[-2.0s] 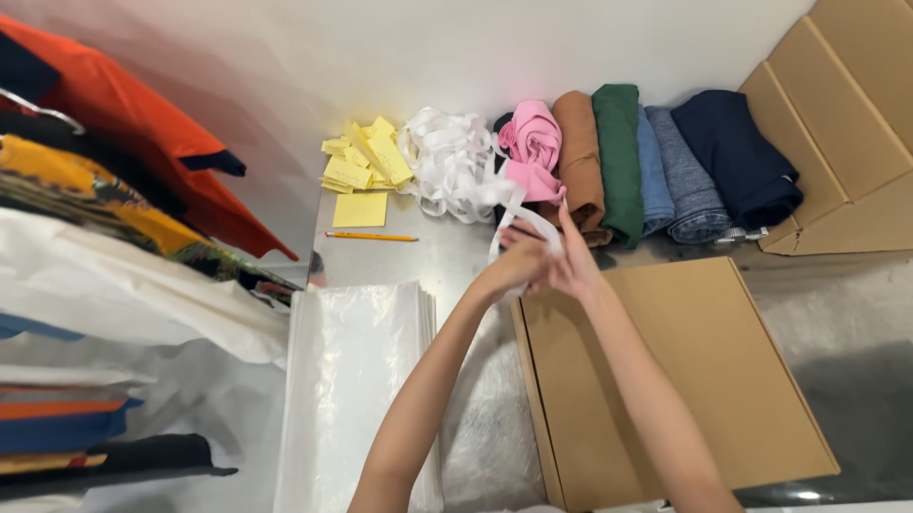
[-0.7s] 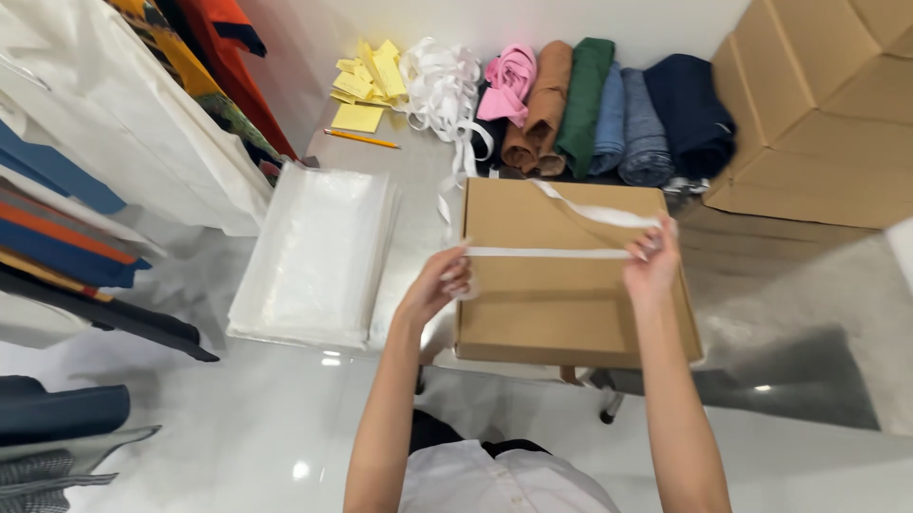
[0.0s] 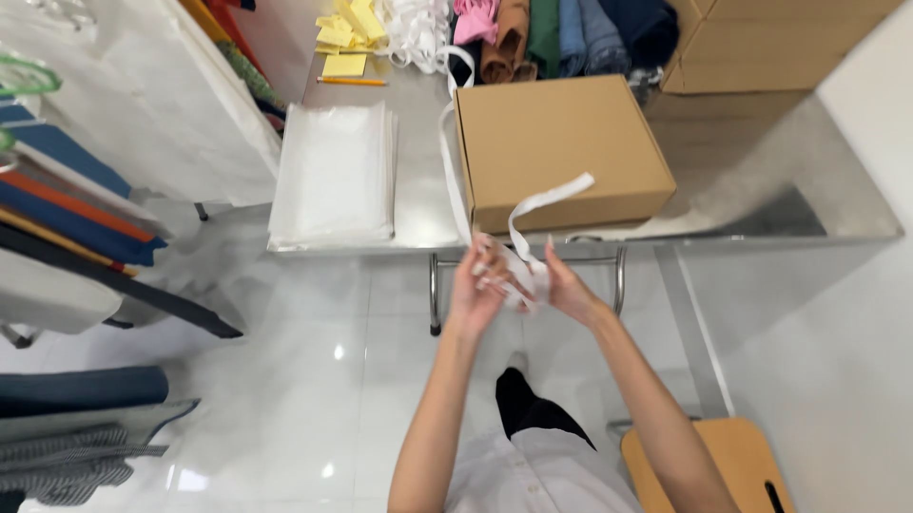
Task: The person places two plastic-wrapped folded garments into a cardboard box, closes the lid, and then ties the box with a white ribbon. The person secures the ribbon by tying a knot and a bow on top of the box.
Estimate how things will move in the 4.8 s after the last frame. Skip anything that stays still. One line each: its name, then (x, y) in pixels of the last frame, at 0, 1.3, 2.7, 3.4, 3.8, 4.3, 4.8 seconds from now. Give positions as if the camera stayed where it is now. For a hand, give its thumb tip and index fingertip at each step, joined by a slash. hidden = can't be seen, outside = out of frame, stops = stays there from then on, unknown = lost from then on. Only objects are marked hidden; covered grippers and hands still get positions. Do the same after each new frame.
white ribbon: (516, 274) (590, 359) (579, 406) (591, 330) (576, 308) (581, 241) (565, 147)
left hand: (479, 236)/(483, 246) (620, 378)/(611, 343) (581, 345)/(600, 350) (493, 331)/(486, 337) (465, 291)/(463, 296) (467, 225)/(465, 234) (460, 150)/(455, 157)
right hand: (544, 236)/(508, 270) (673, 341)/(670, 299) (597, 382)/(591, 358) (696, 329)/(700, 328) (691, 317)/(701, 317) (703, 248)/(719, 256) (675, 134)/(684, 138)

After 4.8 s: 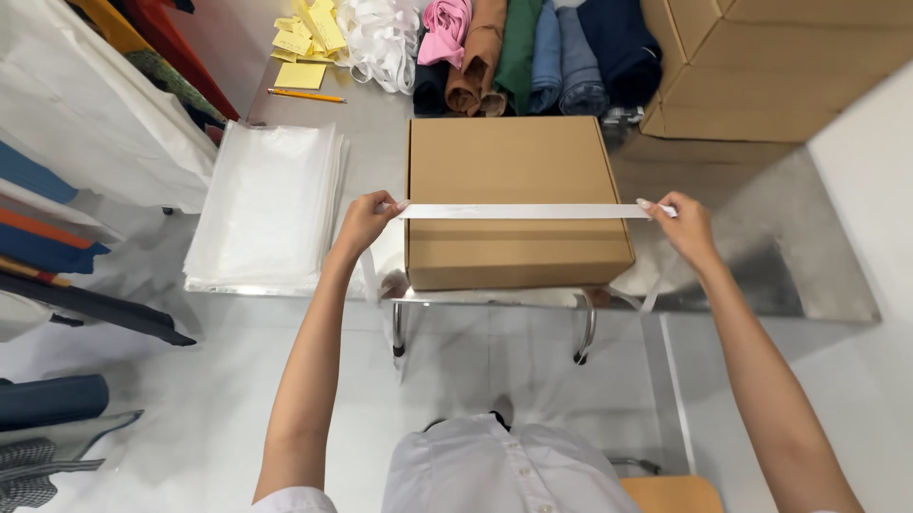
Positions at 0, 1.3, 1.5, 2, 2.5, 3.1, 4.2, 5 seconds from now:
white ribbon: (522, 211) (509, 197) (507, 190) (496, 180) (496, 176) (498, 176) (500, 194) (498, 194)
left hand: (402, 207)/(397, 212) (411, 179)/(402, 192) (408, 176)/(396, 186) (392, 172)/(390, 183) (390, 171)/(388, 180) (394, 176)/(394, 182) (402, 153)/(397, 172) (403, 156)/(397, 175)
right hand: (647, 206)/(657, 210) (612, 199)/(615, 209) (624, 191)/(631, 198) (614, 188)/(622, 196) (603, 185)/(605, 190) (600, 185)/(598, 190) (596, 162)/(595, 175) (580, 224)/(589, 209)

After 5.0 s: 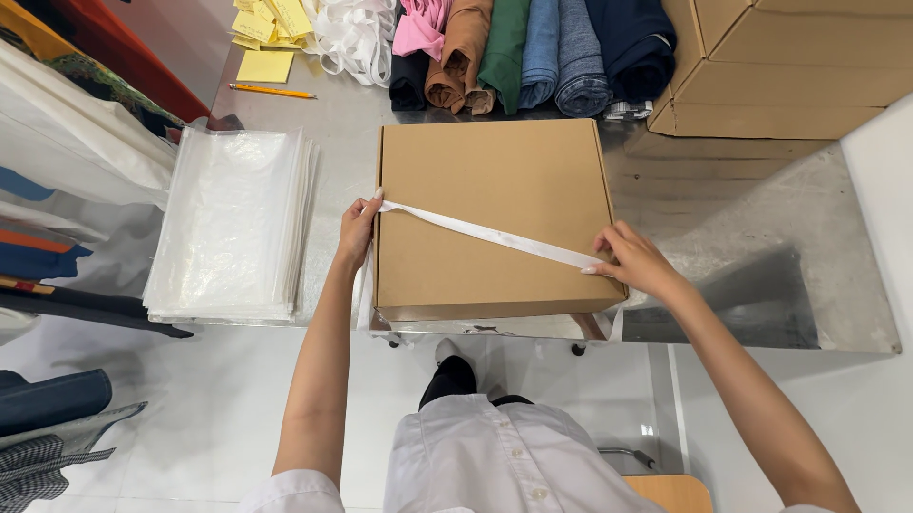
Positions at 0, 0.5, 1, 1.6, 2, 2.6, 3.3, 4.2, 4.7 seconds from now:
white ribbon: (494, 237) (499, 221) (499, 212) (500, 210) (500, 208) (501, 209) (496, 189) (461, 181) (494, 182)
closed brown cardboard box: (496, 219) (496, 219) (496, 219) (496, 219) (493, 204) (501, 206) (504, 209) (515, 48) (512, 64)
left hand: (382, 191)/(376, 212) (378, 191)/(373, 212) (374, 196)/(369, 216) (380, 203)/(374, 220) (382, 214)/(383, 229) (384, 219)/(386, 231) (364, 225)/(373, 217) (450, 158)/(455, 158) (488, 165)/(497, 165)
right hand: (589, 272)/(599, 253) (624, 228)/(629, 234) (619, 211)/(623, 216) (616, 205)/(624, 215) (611, 214)/(613, 221) (613, 213)/(610, 220) (626, 213)/(623, 208) (580, 156)/(570, 160) (530, 163)/(523, 168)

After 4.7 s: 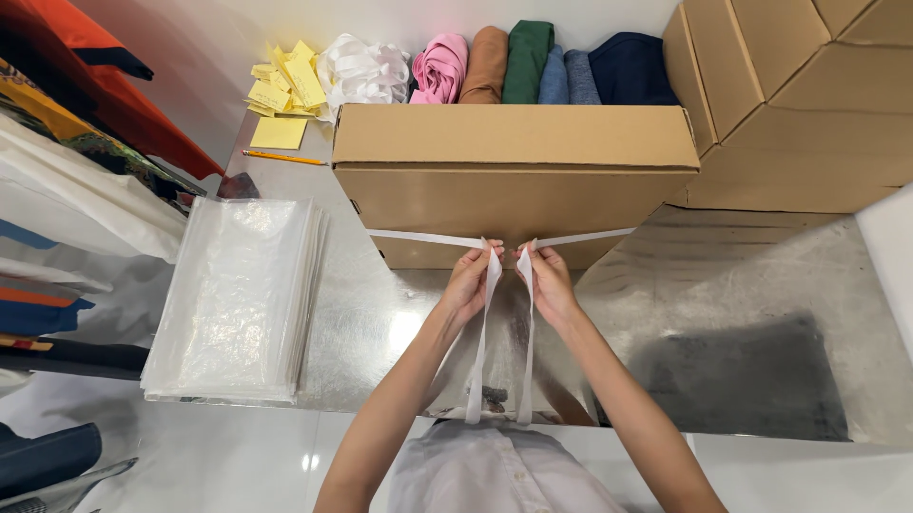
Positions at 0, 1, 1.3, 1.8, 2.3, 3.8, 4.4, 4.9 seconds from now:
white ribbon: (495, 259) (514, 264) (514, 264) (507, 262) (512, 272) (505, 258) stops
closed brown cardboard box: (512, 184) (511, 190) (506, 185) (507, 194) (513, 209) stops
left hand: (488, 243)/(498, 241) (513, 256)/(510, 270) (511, 253)/(516, 263) (516, 254)/(511, 258) (510, 256)/(501, 252) (510, 263)/(507, 259) (478, 286)/(478, 284) (481, 278)/(495, 268)
right hand: (531, 242)/(524, 246) (523, 252)/(522, 253) (521, 250)/(518, 251) (495, 286)/(499, 278) (604, 340)/(609, 369) (520, 255)/(523, 259) stops

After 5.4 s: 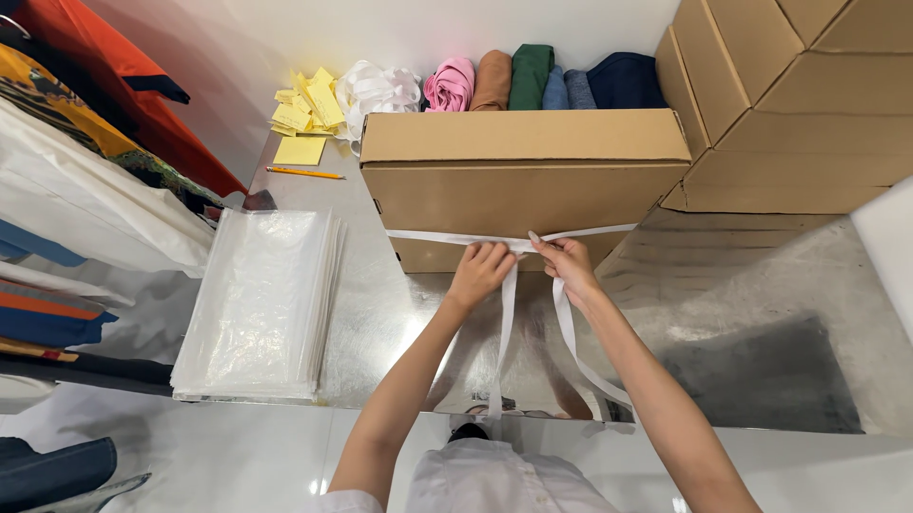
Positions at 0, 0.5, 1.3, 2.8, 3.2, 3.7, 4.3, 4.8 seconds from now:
white ribbon: (519, 247) (515, 245) (512, 243) (513, 240) (513, 248) (531, 271) (547, 230) (529, 223)
left hand: (509, 253)/(509, 260) (504, 249)/(504, 255) (498, 252)/(498, 255) (501, 240)/(506, 241) (503, 235)/(508, 234) (534, 232)/(540, 239) (546, 160)/(552, 159) (538, 141)/(546, 139)
right hand: (528, 236)/(531, 242) (534, 240)/(540, 250) (535, 239)/(545, 247) (528, 242)/(526, 243) (519, 249)/(517, 244) (520, 240)/(513, 241) (520, 238)/(517, 241) (512, 244)/(512, 247)

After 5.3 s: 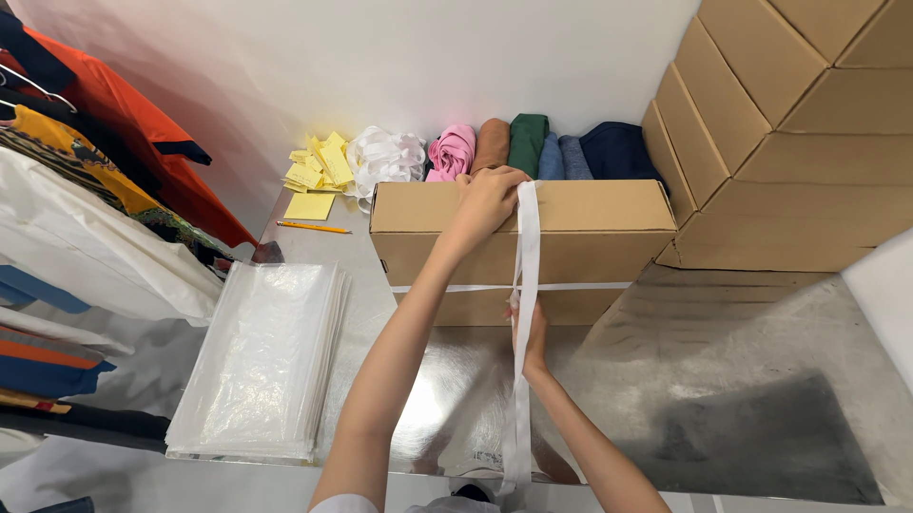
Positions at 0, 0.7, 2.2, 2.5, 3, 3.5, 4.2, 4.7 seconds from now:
left hand: (520, 189)/(532, 191) (507, 191)/(506, 183) (526, 195)/(530, 180) (532, 195)/(530, 162) (538, 204)/(520, 153) (533, 202)/(529, 179) (537, 249)/(528, 188) (525, 266)/(528, 194)
right hand: (512, 295)/(511, 302) (512, 301)/(512, 303) (509, 310)/(512, 305) (509, 305)/(512, 302) (515, 305)/(513, 302) (513, 307)/(515, 302) (516, 305)/(516, 301) (516, 312)/(518, 305)

